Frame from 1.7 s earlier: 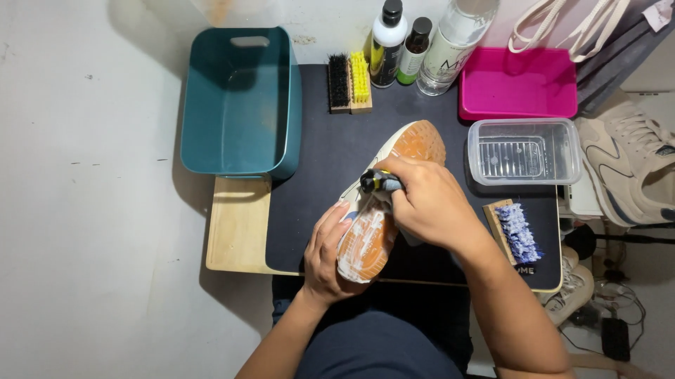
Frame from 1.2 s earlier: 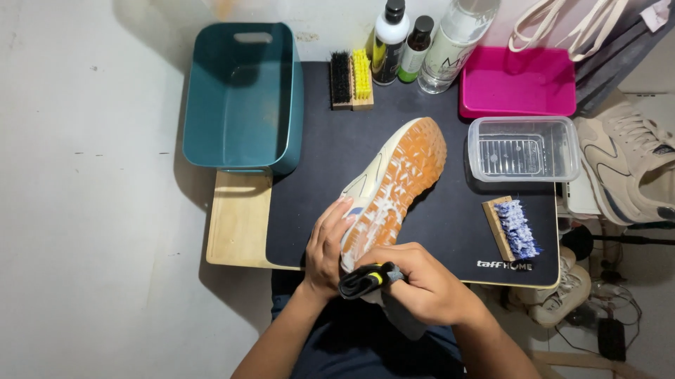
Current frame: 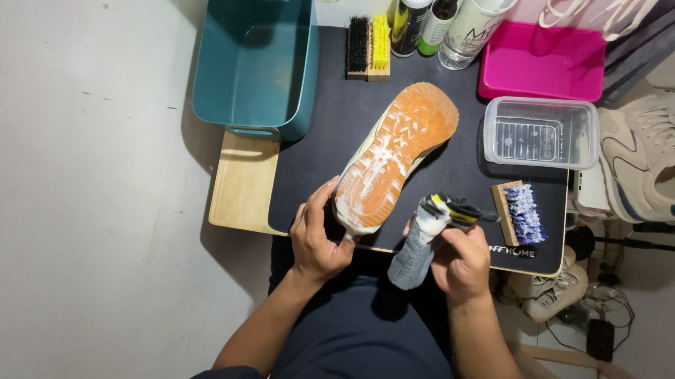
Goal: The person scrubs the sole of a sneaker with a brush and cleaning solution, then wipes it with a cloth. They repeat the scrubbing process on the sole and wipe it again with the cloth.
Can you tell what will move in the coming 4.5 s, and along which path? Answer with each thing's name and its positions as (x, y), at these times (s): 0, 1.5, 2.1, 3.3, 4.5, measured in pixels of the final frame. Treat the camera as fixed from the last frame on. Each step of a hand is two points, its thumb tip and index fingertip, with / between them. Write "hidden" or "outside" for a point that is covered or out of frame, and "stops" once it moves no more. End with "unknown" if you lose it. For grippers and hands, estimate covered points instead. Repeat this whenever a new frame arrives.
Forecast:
cream sneaker with orange sole: (394, 158) (397, 162) (397, 162) (397, 162) (391, 171)
gray cloth with yellow and black trim: (430, 234) (385, 276) (388, 265) (424, 255) (434, 147)
left hand: (361, 224)/(333, 185) (371, 266)/(381, 274) (374, 281)/(387, 253) (362, 268)/(363, 243) (391, 219)/(358, 175)
right hand: (438, 231)/(426, 211) (379, 301)/(367, 254) (407, 248)/(384, 241) (437, 244)/(420, 239) (428, 131)/(430, 119)

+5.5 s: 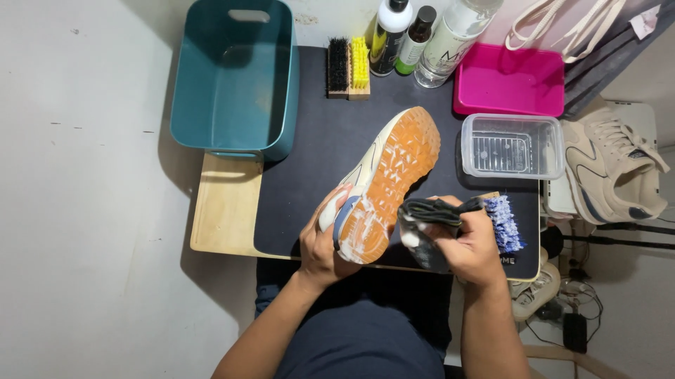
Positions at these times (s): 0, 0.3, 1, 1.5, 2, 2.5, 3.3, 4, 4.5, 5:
cream sneaker with orange sole: (388, 185) (385, 187) (390, 181) (387, 182) (386, 180) (388, 180) (388, 180) (382, 180) (389, 174) (376, 193)
gray cloth with yellow and black trim: (428, 224) (430, 186) (421, 185) (414, 161) (412, 181) (428, 168) (426, 174) (404, 163) (368, 236) (386, 175)
left hand: (374, 231)/(348, 197) (378, 232)/(350, 200) (379, 228)/(353, 197) (378, 227)/(353, 195) (377, 229)/(351, 194) (377, 225)/(352, 194) (376, 225)/(351, 193) (377, 224)/(351, 192) (372, 223)/(348, 195) (367, 249)/(346, 200)
right hand: (422, 219)/(417, 209) (426, 175)/(420, 160) (428, 188)/(409, 177) (421, 166)/(410, 147) (426, 188)/(406, 168) (442, 179)/(421, 154) (442, 180)/(422, 160) (426, 161)/(405, 146) (386, 228)/(370, 225) (399, 185)/(381, 164)

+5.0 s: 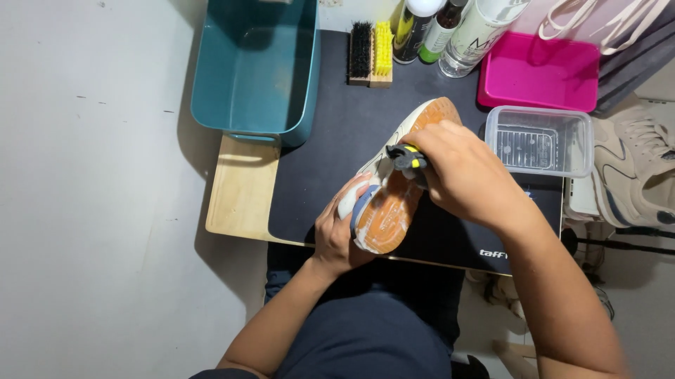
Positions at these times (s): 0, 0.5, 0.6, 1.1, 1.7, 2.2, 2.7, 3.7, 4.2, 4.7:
cream sneaker with orange sole: (395, 181) (405, 166) (402, 167) (407, 173) (412, 176) (417, 184) (397, 171) (370, 158) (357, 141) (356, 144)
gray cloth with yellow and black trim: (408, 163) (363, 234) (361, 260) (431, 216) (460, 220) (450, 223) (434, 223) (444, 226) (426, 225) (368, 213)
left hand: (385, 237)/(366, 187) (374, 216)/(365, 187) (362, 206)/(363, 185) (398, 233)/(366, 188) (398, 229)/(369, 187) (381, 241)/(374, 207) (373, 236)/(330, 199) (343, 222)/(313, 204) (317, 218)/(279, 191) (323, 246)/(330, 240)
right hand: (421, 174)/(404, 151) (376, 236)/(357, 221) (371, 247)/(353, 241) (449, 222)/(416, 201) (468, 187)/(458, 183) (470, 199)/(458, 187) (453, 206)/(433, 199) (468, 209)/(448, 199) (449, 201)/(428, 197) (385, 193)/(376, 183)

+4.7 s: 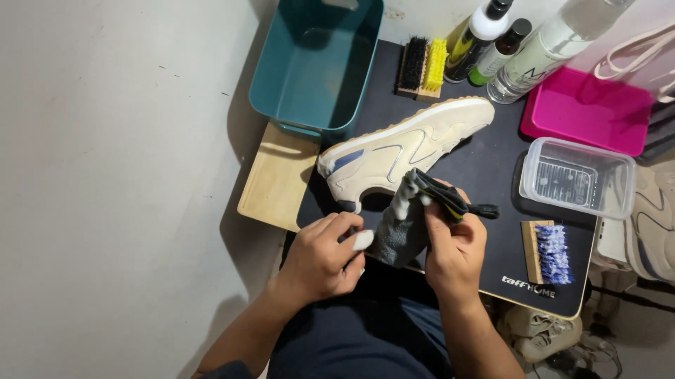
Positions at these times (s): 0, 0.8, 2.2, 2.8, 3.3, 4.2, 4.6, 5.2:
cream sneaker with orange sole: (401, 151) (401, 151) (401, 151) (401, 151) (411, 165) (466, 187) (466, 178) (463, 177)
gray cloth with yellow and black trim: (411, 218) (386, 237) (408, 276) (276, 198) (290, 199) stops
wooden brush with blue bristles: (547, 253) (547, 253) (547, 253) (547, 253) (547, 253) (547, 253) (547, 253) (600, 263)
left hand: (359, 244)/(365, 239) (408, 240)/(388, 231) (386, 285)/(386, 223) (277, 198)/(267, 178) (317, 199)/(296, 176) (431, 249)/(402, 211) (436, 244)/(404, 191) (438, 239)/(404, 179)
right hand: (430, 202)/(421, 190) (412, 216)/(395, 220) (429, 269)/(410, 266) (377, 230)/(375, 197) (414, 204)/(392, 191) (450, 250)/(434, 239) (558, 266)/(594, 265) (616, 269)/(643, 259)

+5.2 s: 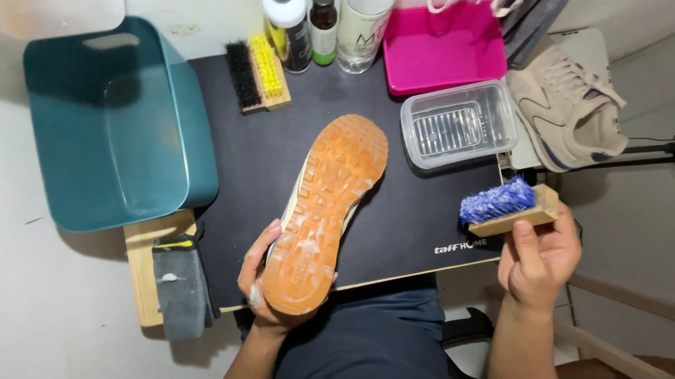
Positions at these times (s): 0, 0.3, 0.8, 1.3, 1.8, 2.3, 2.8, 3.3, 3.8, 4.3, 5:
cream sneaker with orange sole: (322, 214) (328, 211) (331, 210) (333, 207) (337, 214) (334, 213) (331, 217) (329, 227) (328, 232) (325, 235) (307, 247)
wooden brush with blue bristles: (508, 207) (483, 110) (450, 127) (451, 127) (447, 137) (439, 135) (501, 98) (488, 113) (492, 120) (506, 120) (507, 116)
left hand: (336, 280)/(267, 238) (340, 279)/(276, 231) (342, 278)/(266, 238) (342, 275)/(262, 247) (345, 278)/(264, 249) (343, 279)/(263, 248) (342, 281)/(273, 239) (339, 288)/(271, 243) (338, 290)/(267, 250) (337, 291)/(264, 255) (322, 287)/(232, 308)
right hand: (519, 219)/(540, 196) (487, 128)/(500, 95) (459, 138)/(451, 109) (462, 139)/(452, 110) (465, 145)/(451, 117) (456, 144)/(442, 116) (509, 124)/(527, 83) (490, 141)/(519, 104) (506, 137)/(524, 110) (504, 143)/(543, 113) (528, 129)/(512, 101)

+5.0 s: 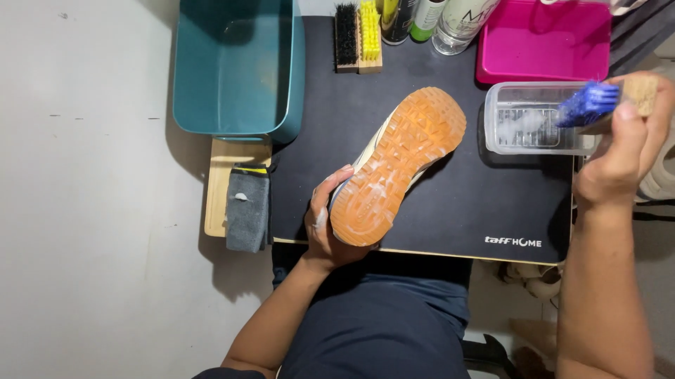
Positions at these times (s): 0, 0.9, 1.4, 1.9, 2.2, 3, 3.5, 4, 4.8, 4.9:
cream sneaker with orange sole: (395, 166) (393, 162) (392, 162) (368, 195) (394, 165) (386, 192) (382, 188) (398, 172) (400, 189) (399, 183)
wooden brush with blue bristles: (605, 104) (351, 228) (357, 229) (382, 169) (344, 235) (413, 147) (403, 179) (370, 258) (462, 224) (465, 213)
left hand: (385, 223)/(320, 202) (364, 216)/(342, 186) (352, 208)/(343, 184) (365, 227)/(346, 189) (350, 210)/(347, 190) (375, 235)/(359, 195) (380, 238)/(361, 196) (362, 225)/(355, 194) (393, 245)/(354, 200) (392, 242)/(354, 199)
right hand: (631, 110)/(618, 85) (332, 298)/(316, 262) (337, 273)/(335, 236) (361, 183)/(372, 154) (313, 303)/(312, 279) (388, 161)/(404, 136) (382, 188)/(392, 164) (347, 286)/(352, 251) (468, 270)/(469, 221) (482, 257)/(476, 213)

